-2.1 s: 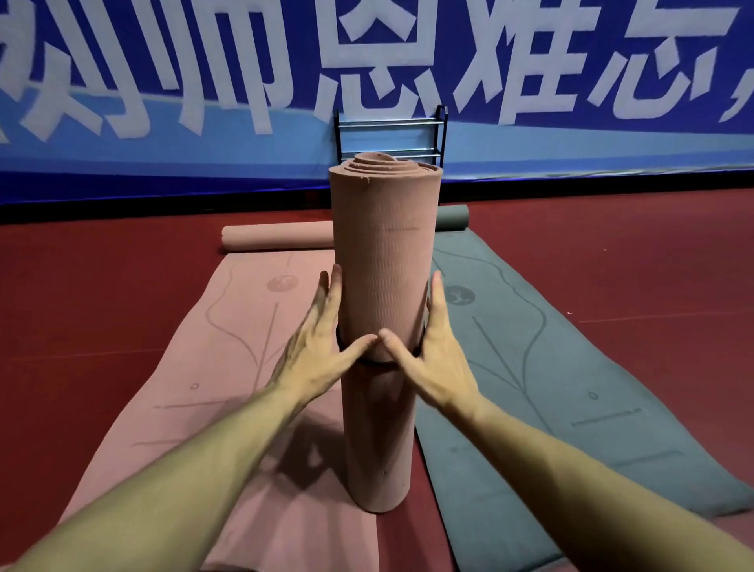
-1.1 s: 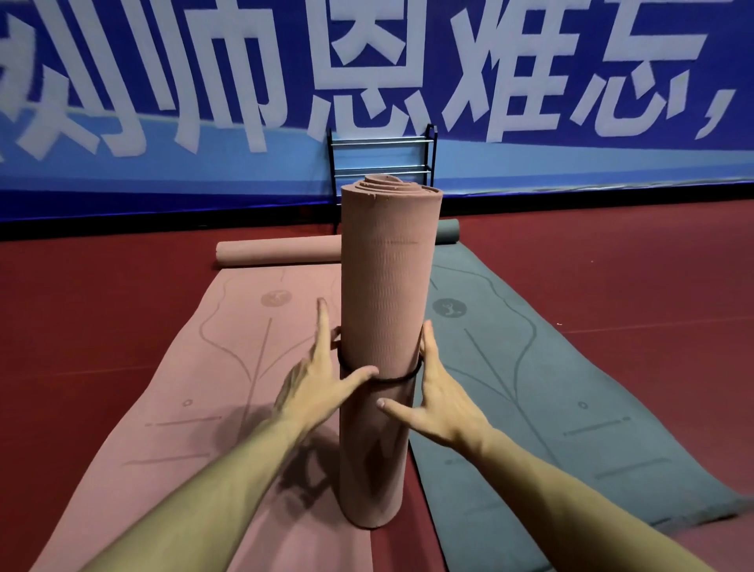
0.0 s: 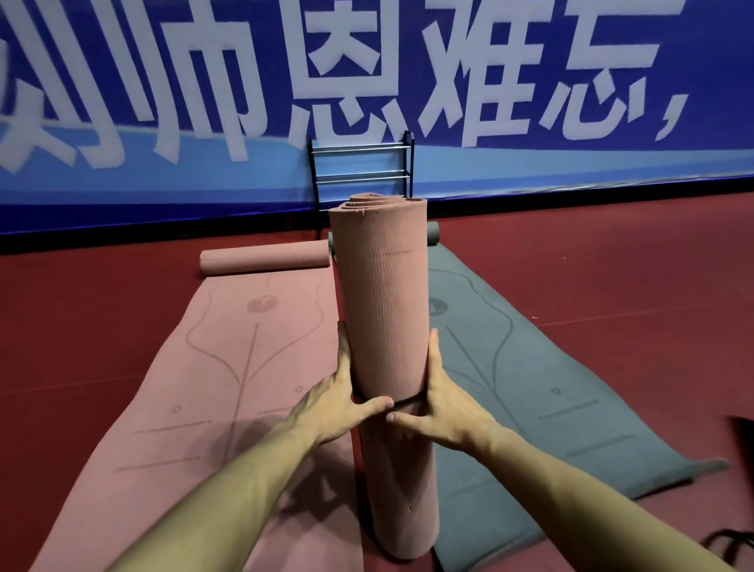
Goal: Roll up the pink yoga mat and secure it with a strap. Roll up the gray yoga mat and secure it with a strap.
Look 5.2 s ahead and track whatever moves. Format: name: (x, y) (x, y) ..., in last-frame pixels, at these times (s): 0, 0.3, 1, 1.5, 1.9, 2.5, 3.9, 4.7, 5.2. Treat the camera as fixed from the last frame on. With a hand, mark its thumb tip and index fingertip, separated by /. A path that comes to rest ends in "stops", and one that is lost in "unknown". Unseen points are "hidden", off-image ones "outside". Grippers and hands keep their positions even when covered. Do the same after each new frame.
rolled pink yoga mat: (391, 375) (391, 371) (660, 375) outside outside outside outside hidden hidden
black elastic strap: (404, 401) (406, 397) (675, 365) outside outside outside outside hidden hidden
gray yoga mat: (501, 366) (501, 366) (501, 366) (501, 366) (501, 366) (501, 366) (501, 366) (502, 377) (462, 385)
left hand: (393, 403)/(340, 324) (394, 395)/(347, 323) (647, 358)/(569, 305) outside outside outside (733, 558)/(738, 513) (461, 514)/(479, 498) (441, 569)/(443, 536)
right hand: (384, 418)/(435, 327) (387, 403)/(438, 319) (651, 372)/(685, 284) outside outside outside outside/(743, 545) (558, 533)/(575, 524) (518, 544)/(517, 539)

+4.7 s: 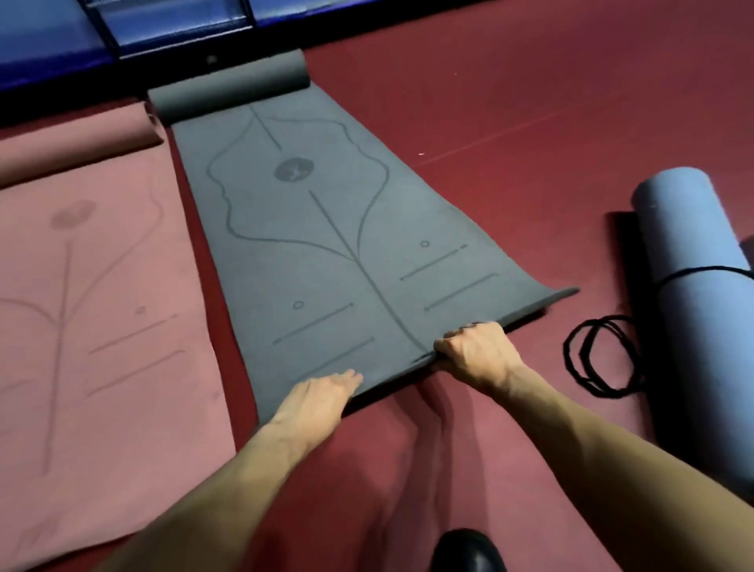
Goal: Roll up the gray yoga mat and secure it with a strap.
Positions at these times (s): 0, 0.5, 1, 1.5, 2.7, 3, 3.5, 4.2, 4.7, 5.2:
gray yoga mat: (336, 230) (317, 242) (326, 282) (327, 299) (331, 300) (332, 305) (335, 310) stops
left hand: (332, 395)/(355, 371) (317, 455)/(320, 419) (294, 525)/(302, 491) (282, 496)/(285, 473) (317, 510)/(321, 473) (316, 507)/(318, 464) (311, 484)/(314, 471) (308, 480)/(308, 465) (301, 451)/(300, 426) (311, 449)/(313, 419)
right hand: (436, 378)/(451, 365) (387, 410)/(395, 398) (381, 477)/(398, 479) (386, 466)/(389, 431) (373, 460)/(381, 417) (371, 488)/(373, 424) (370, 463)/(369, 412) (404, 455)/(401, 403) (404, 402)/(392, 361) (404, 370)/(422, 330)

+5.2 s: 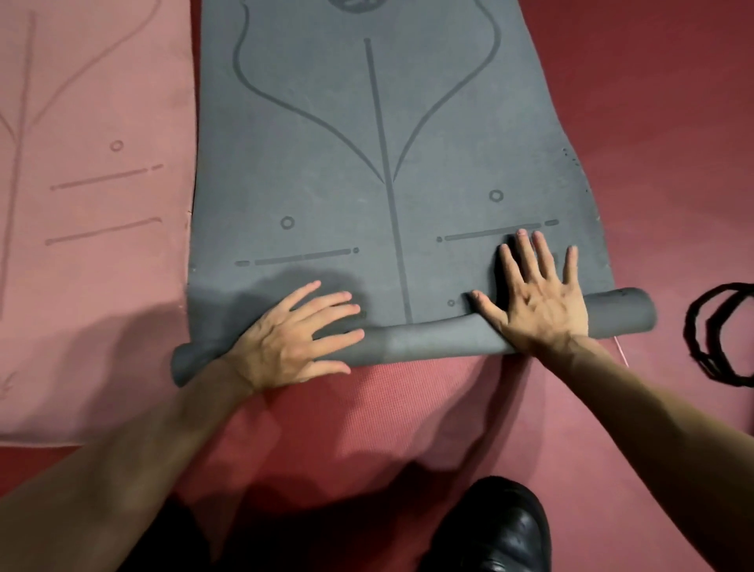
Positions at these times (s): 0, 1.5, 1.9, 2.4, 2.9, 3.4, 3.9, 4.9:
gray yoga mat: (392, 189) (390, 179) (391, 173) (385, 145) (388, 151) (379, 187) (379, 176) (382, 155)
left hand: (348, 357)/(355, 324) (345, 290)/(335, 265) (346, 270)/(339, 245) (368, 289)/(346, 244) (370, 289)/(359, 252) (356, 362)/(349, 317) (356, 316)/(340, 281) (358, 290)/(335, 237)
right hand: (477, 291)/(510, 246) (474, 260)/(513, 229) (447, 293)/(468, 248) (446, 296)/(468, 234) (458, 284)/(464, 251) (447, 362)/(457, 315) (436, 296)/(469, 253) (422, 287)/(447, 220)

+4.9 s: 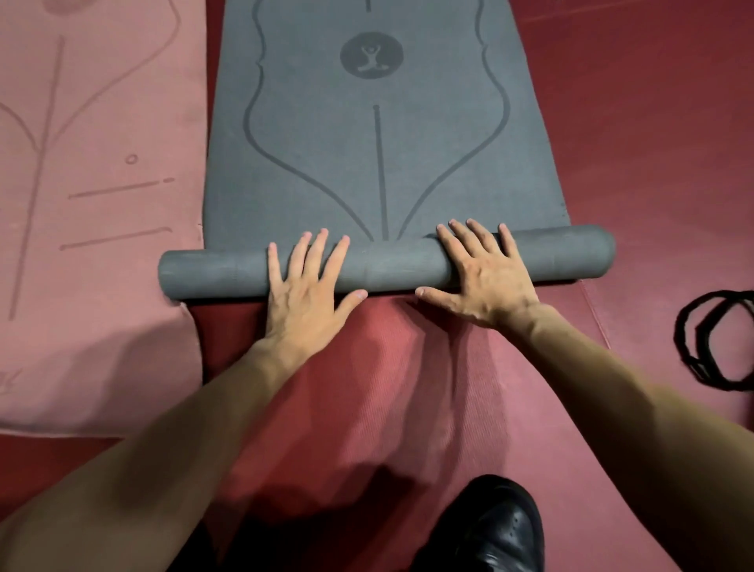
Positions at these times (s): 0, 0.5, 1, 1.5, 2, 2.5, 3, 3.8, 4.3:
gray yoga mat: (383, 165) (385, 170) (402, 206) (403, 198) (403, 191) (403, 182) (402, 168) (403, 187) (412, 200)
left hand: (359, 291)/(338, 241) (359, 320)/(349, 266) (374, 368)/(359, 309) (365, 324)/(342, 278) (367, 310)/(346, 255) (366, 289)/(347, 235) (365, 266)/(344, 209) (348, 308)/(346, 252) (359, 345)/(352, 290)
right hand: (420, 289)/(445, 227) (443, 314)/(457, 268) (456, 366)/(461, 291) (454, 337)/(483, 272) (443, 326)/(475, 256) (441, 291)/(477, 220) (435, 275)/(461, 198) (461, 326)/(472, 275) (460, 346)/(476, 285)

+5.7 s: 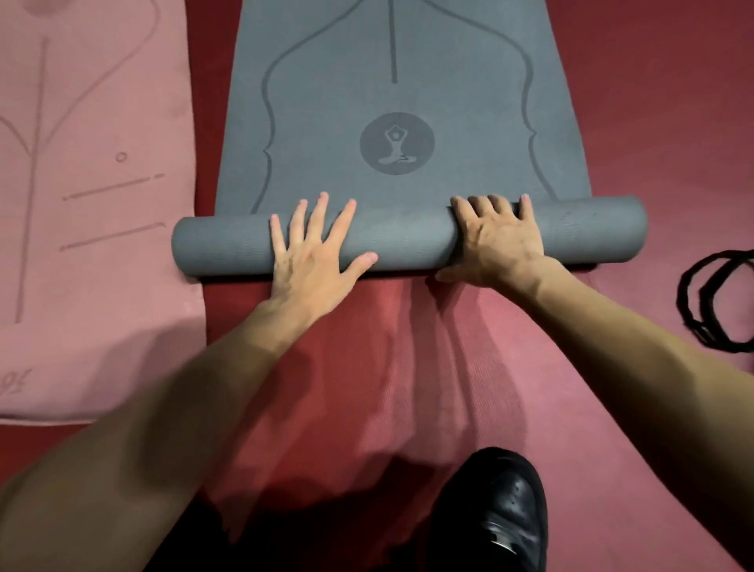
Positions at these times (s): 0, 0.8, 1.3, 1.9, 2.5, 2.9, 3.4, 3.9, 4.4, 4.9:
gray yoga mat: (398, 165) (407, 211) (406, 204) (406, 172) (411, 151) (410, 143) (409, 150) (419, 199) (421, 184) (419, 172)
left hand: (373, 259)/(348, 203) (365, 310)/(366, 274) (373, 298)/(359, 264) (363, 284)/(352, 239) (370, 238)/(356, 198) (375, 244)/(362, 184) (365, 275)/(365, 203) (371, 345)/(376, 272) (363, 299)/(354, 249) (356, 274)/(342, 228)
right hand: (430, 280)/(453, 205) (435, 325)/(454, 284) (448, 268)/(470, 279) (428, 279)/(462, 224) (441, 276)/(482, 212) (440, 263)/(473, 180) (450, 272)/(484, 215) (457, 353)/(483, 277) (472, 312)/(493, 255) (462, 301)/(485, 234)

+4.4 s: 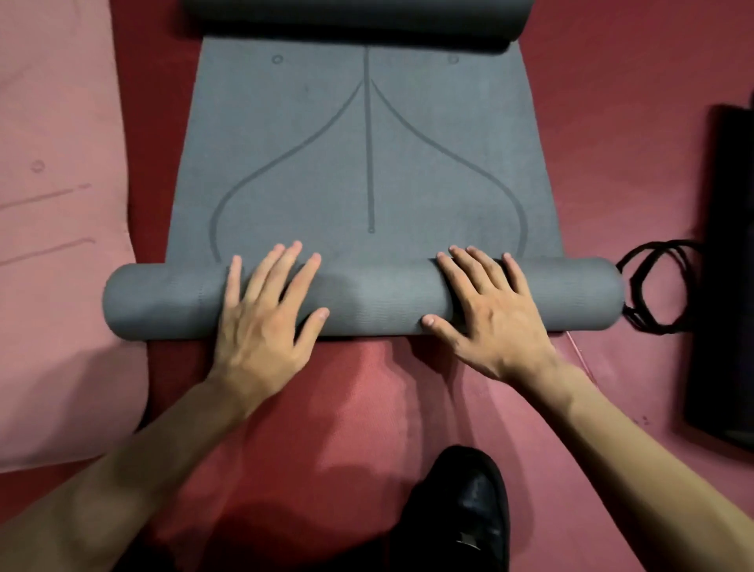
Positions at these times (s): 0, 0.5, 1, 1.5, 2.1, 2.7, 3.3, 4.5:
gray yoga mat: (369, 189) (367, 176) (364, 164) (367, 143) (366, 142) (382, 201) (383, 177) (387, 151)
left hand: (317, 308)/(305, 257) (309, 283)/(292, 236) (314, 288)/(293, 233) (322, 258)/(308, 206) (323, 268)/(307, 205) (329, 320)/(328, 268) (347, 283)/(335, 231) (344, 263)/(336, 188)
right hand: (426, 314)/(444, 256) (416, 304)/(436, 236) (426, 286)/(452, 228) (420, 257)/(447, 193) (426, 279)/(440, 212) (436, 350)/(454, 272) (430, 273)/(454, 231) (427, 270)/(441, 192)

